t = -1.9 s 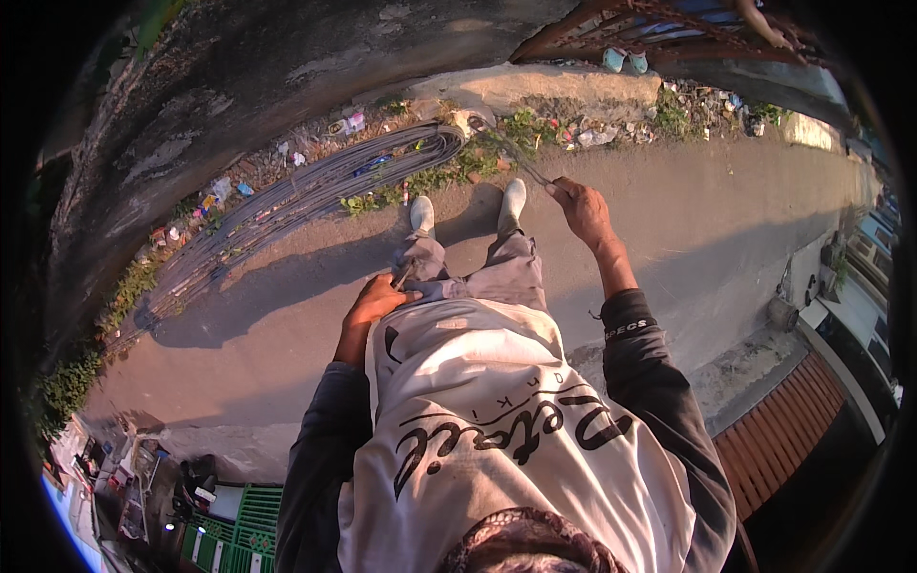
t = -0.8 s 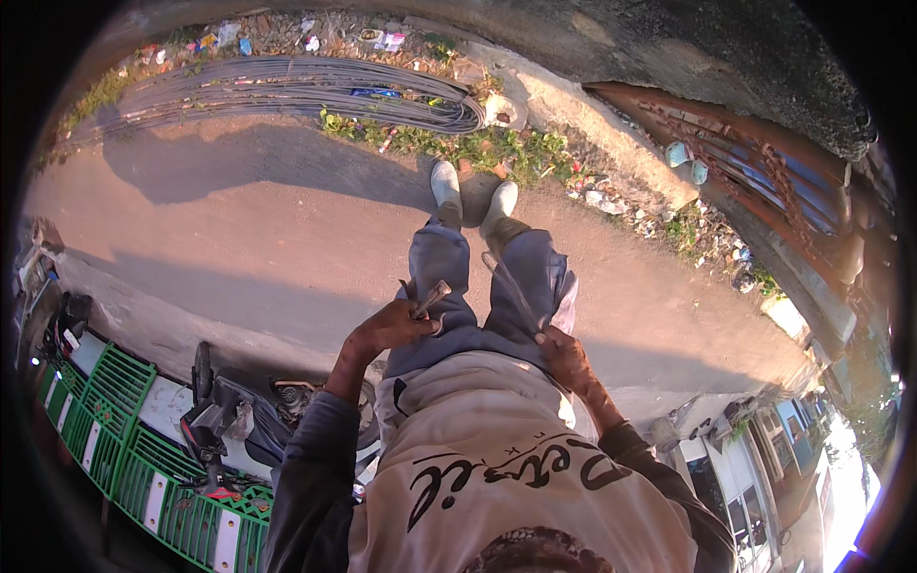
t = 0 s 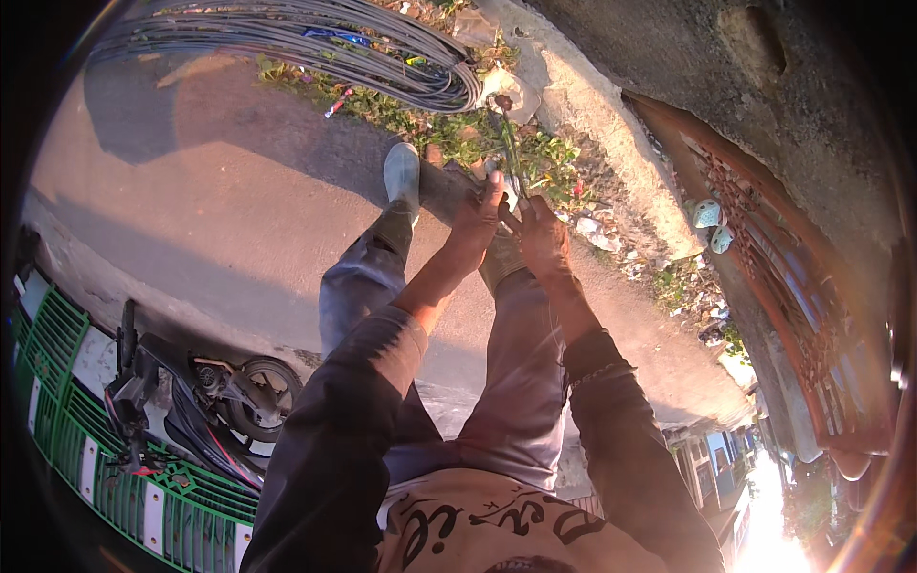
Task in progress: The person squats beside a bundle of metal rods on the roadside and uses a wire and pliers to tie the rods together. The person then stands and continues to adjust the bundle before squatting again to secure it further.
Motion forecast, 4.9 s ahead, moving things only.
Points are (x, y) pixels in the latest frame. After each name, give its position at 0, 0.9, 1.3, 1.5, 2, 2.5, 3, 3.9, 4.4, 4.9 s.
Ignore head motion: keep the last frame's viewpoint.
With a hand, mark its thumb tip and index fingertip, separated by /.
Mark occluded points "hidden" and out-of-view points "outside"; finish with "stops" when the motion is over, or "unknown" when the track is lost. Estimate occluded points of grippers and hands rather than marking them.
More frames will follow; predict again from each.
long metal pliers: (487, 198) (544, 99) (543, 76) (528, 102) stops
folded bunch of thin tie wire: (512, 155) (553, 75) (552, 45) (529, 21) outside outside outside (517, 17) outside outside
left hand: (493, 178)/(500, 199) (378, 105)/(394, 71) (397, 107)/(404, 70) (416, 75)/(417, 55) outside outside outside outside outside outside
right hand: (523, 206)/(523, 212) (567, 98)/(567, 111) (570, 67)/(576, 76) (554, 48)/(556, 53) outside outside outside outside outside (461, 3)/outside

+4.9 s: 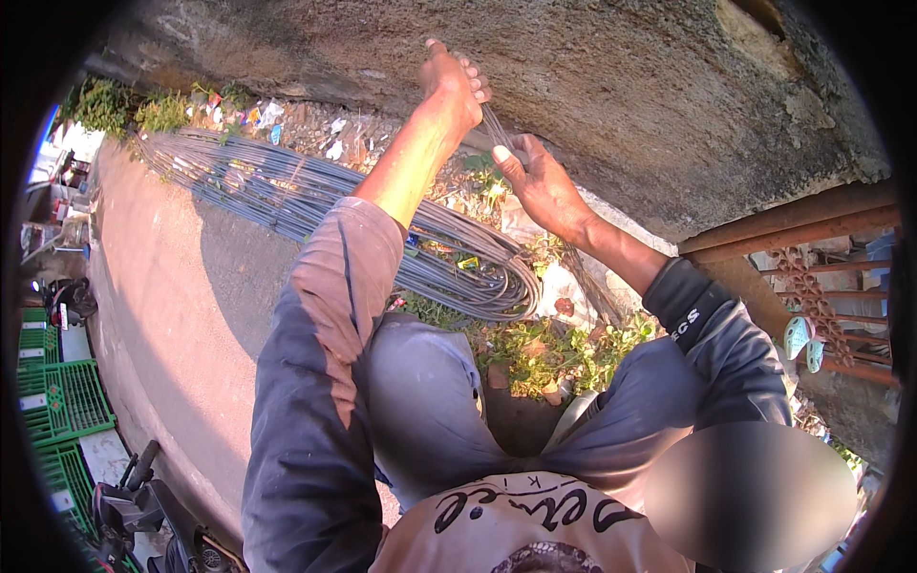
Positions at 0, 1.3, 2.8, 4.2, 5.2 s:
folded bunch of thin tie wire: (494, 129) (536, 201) (543, 356) hidden hidden
left hand: (430, 43)/(462, 63) (466, 330)/(473, 292) (445, 321)/(459, 301) (447, 325)/(461, 309) (472, 294)/(472, 273)
right hand: (498, 151)/(505, 152) (557, 209)/(562, 214) (555, 365)/(554, 363) (526, 345)/(527, 345) (526, 343)/(527, 345)

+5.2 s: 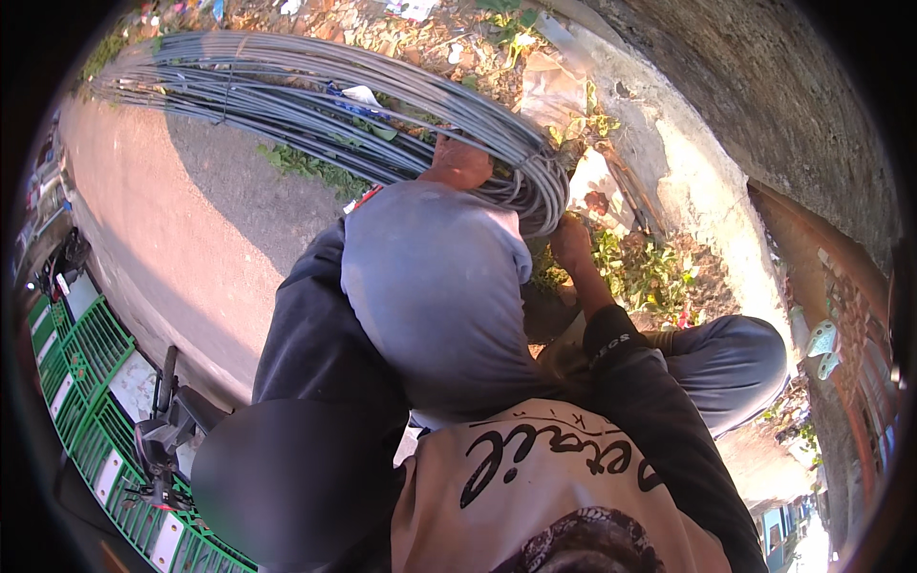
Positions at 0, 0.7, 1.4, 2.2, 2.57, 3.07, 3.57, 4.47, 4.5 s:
left hand: (487, 158)/(488, 129) (477, 159)/(460, 152) (481, 167)/(474, 160) (478, 173)/(473, 171) (484, 169)/(474, 168) (484, 173)/(482, 164) (501, 202)/(502, 189) (513, 234)/(523, 212) (514, 237)/(525, 213)
right hand: (549, 224)/(549, 223) (550, 238)/(550, 235) (543, 233)/(537, 238) (537, 235)/(532, 240) (544, 250)/(545, 257) (531, 252)/(526, 245) (531, 238)/(527, 240) (519, 237)/(513, 242) (520, 238)/(514, 244)

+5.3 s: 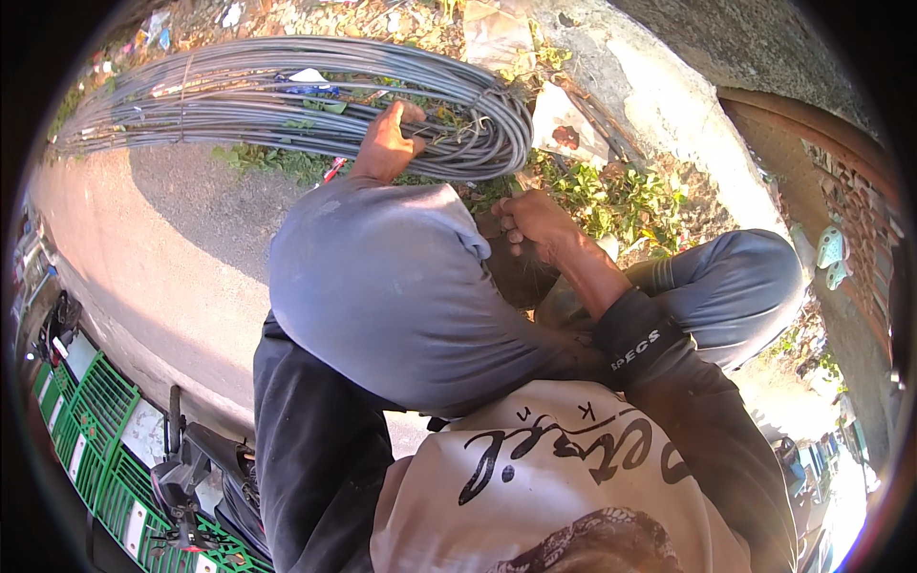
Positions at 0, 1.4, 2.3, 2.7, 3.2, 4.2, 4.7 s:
folded bunch of thin tie wire: (456, 155) (466, 150) (473, 144) (471, 142) (479, 145) (509, 154) (504, 161)
left hand: (425, 136)/(428, 115) (455, 109)/(449, 109) (459, 131)/(462, 124) (449, 124)/(449, 107) (469, 145)/(480, 130) (496, 159)/(498, 147) (484, 172)/(513, 146)
right hand: (502, 205)/(496, 215) (489, 197)/(488, 207) (483, 203)/(477, 210) (482, 202)/(477, 208) (485, 200)/(478, 207) (513, 212)/(507, 209) (507, 207)/(495, 206)

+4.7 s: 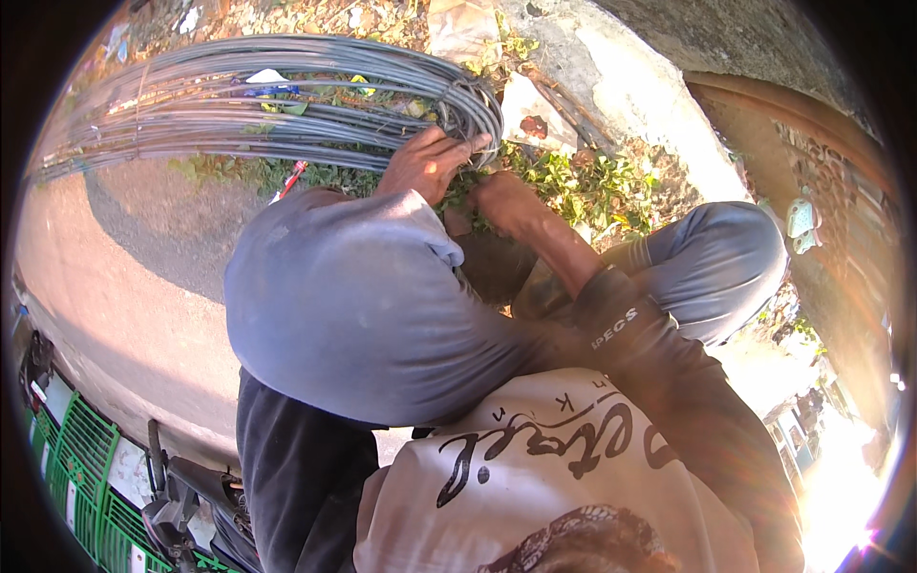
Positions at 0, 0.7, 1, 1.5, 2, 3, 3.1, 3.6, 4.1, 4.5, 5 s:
long metal pliers: (565, 105) (565, 105) (565, 105) (565, 105) (565, 105) (565, 105) (565, 105) (565, 105) (565, 105) (544, 96) (552, 55)
folded bunch of thin tie wire: (471, 155) (454, 138) (465, 140) (476, 151) (479, 160) (483, 152) (492, 154) (465, 175) (467, 165) (457, 165) (435, 136)
left hand: (452, 167)/(482, 137) (450, 145)/(446, 103) (452, 141)/(453, 124) (468, 153)/(476, 140) (454, 160)/(472, 142) (465, 174)/(470, 148) (467, 174)/(471, 148) (460, 173)/(467, 154) (462, 175)/(469, 153) (456, 175)/(464, 154) (428, 141)/(436, 127)
right hand: (476, 201)/(463, 202) (471, 199)/(479, 202) (481, 193)/(485, 196) (484, 203)/(498, 207) (505, 196)/(513, 195) (489, 139)/(505, 147) (495, 144)/(505, 154) (463, 191)/(460, 208) (572, 93)/(575, 97) (552, 111)/(555, 99) (558, 77)/(550, 78)

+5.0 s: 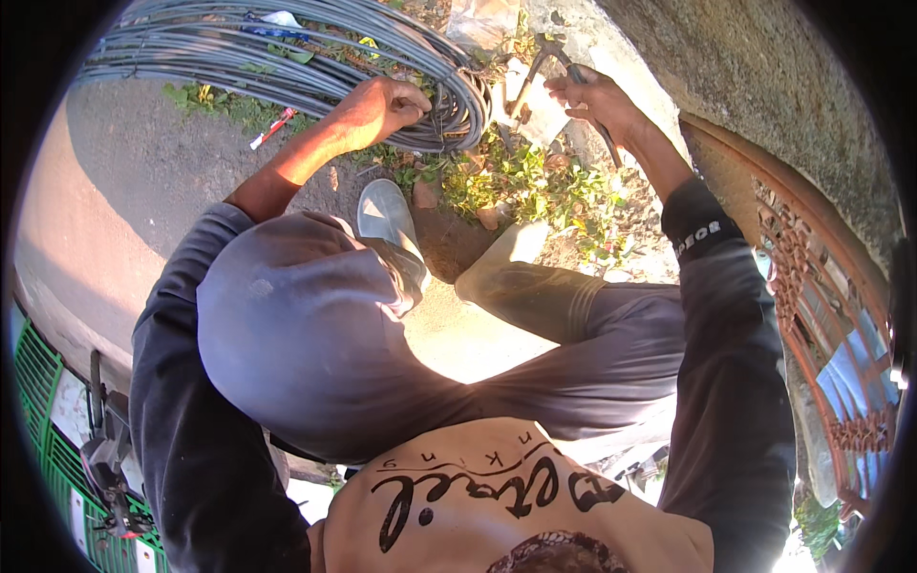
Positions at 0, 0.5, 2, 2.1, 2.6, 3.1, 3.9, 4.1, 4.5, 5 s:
long metal pliers: (562, 69) (593, 20) (501, 193) (496, 186) (494, 181) (476, 192) (456, 182) (450, 194) (435, 212) (452, 203)
folded bunch of thin tie wire: (428, 113) (454, 81) (453, 153) (452, 152) (465, 153) (460, 154) (460, 154) (460, 154) (460, 154) (455, 161)
left hand: (421, 116)/(431, 103) (532, 141)/(520, 105) (455, 160)/(461, 164) (457, 164)/(462, 170) (466, 172)/(472, 173) (412, 168)/(453, 180) (468, 152)/(499, 169) (480, 166)/(495, 180) (491, 171)/(501, 180) (460, 176)/(468, 185)
right hand: (560, 86)/(553, 84) (608, 126)/(580, 93) (514, 219)/(526, 229) (513, 219)/(523, 223) (521, 223)/(539, 217) (514, 222)/(514, 217) (506, 214)/(510, 211) (501, 227)/(520, 211) (473, 233)/(470, 236) (497, 243)/(497, 225)

